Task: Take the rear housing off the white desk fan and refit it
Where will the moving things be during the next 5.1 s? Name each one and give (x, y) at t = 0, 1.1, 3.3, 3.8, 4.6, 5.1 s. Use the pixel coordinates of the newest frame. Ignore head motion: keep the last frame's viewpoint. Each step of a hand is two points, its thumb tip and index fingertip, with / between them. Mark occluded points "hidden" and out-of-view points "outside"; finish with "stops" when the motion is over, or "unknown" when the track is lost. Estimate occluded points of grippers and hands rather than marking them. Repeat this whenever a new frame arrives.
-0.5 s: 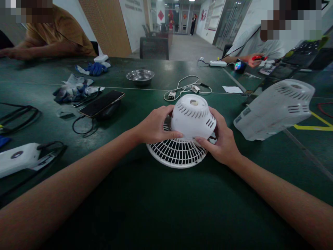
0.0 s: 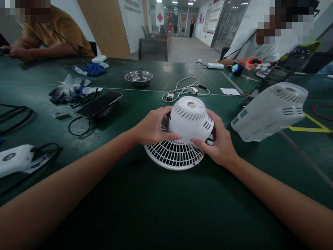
white round fan grille with motor: (175, 144) (181, 137) (178, 135) (178, 135) (178, 135) (179, 131)
left hand: (181, 141)/(182, 113) (180, 147)/(182, 97) unknown
right hand: (192, 141)/(203, 109) (194, 148)/(197, 119) unknown

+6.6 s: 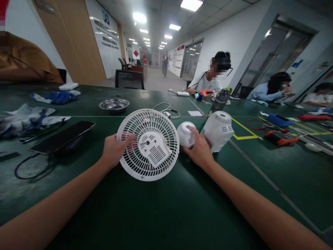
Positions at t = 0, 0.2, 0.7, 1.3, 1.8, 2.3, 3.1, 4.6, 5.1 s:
white round fan grille with motor: (148, 144) (146, 142) (147, 142) (149, 138) (147, 139) (146, 139) (150, 140) (153, 134) (156, 132)
small white vented rear housing: (186, 135) (186, 138) (187, 139) hidden hidden hidden (198, 126) (180, 135) (180, 135)
tall white plastic fan body: (217, 131) (217, 131) (215, 128) (194, 122) (222, 123) (223, 124) (219, 127) stops
right hand: (184, 145)/(189, 127) (192, 142)/(194, 127) (209, 137)/(228, 126) (187, 135)/(208, 119) (216, 131)/(240, 119) (224, 128)/(241, 119) (196, 140)/(212, 130) unknown

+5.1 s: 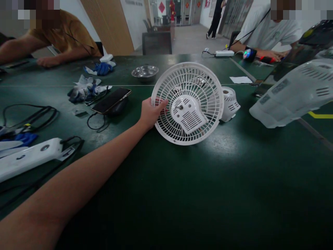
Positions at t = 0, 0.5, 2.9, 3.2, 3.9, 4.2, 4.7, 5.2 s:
white round fan grille with motor: (187, 103) (186, 107) (185, 105) (184, 105) (182, 120) (181, 126) stops
small white vented rear housing: (229, 104) (229, 104) (229, 104) (229, 104) (229, 104) (229, 104) (229, 104) (229, 93)
left hand: (168, 99)/(163, 102) (167, 100)/(165, 101) (168, 100)/(164, 102) (167, 100)/(164, 102) (150, 89)/(169, 99) (156, 92)/(169, 98) (166, 102)/(169, 101) (167, 103)/(168, 101)

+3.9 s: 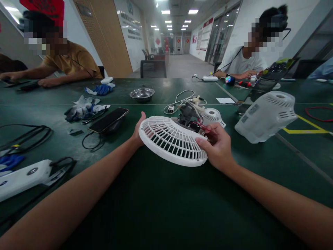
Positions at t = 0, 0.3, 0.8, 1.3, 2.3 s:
white round fan grille with motor: (175, 139) (174, 144) stops
small white vented rear housing: (213, 117) (213, 117) (213, 117) (211, 118) (189, 124)
left hand: (146, 112)/(163, 119) (152, 114)/(164, 118) (160, 122)/(163, 121) stops
right hand: (195, 139)/(205, 134) (189, 146)/(198, 136) (213, 128)/(221, 115) (220, 115)/(213, 115) (192, 143)/(211, 111)

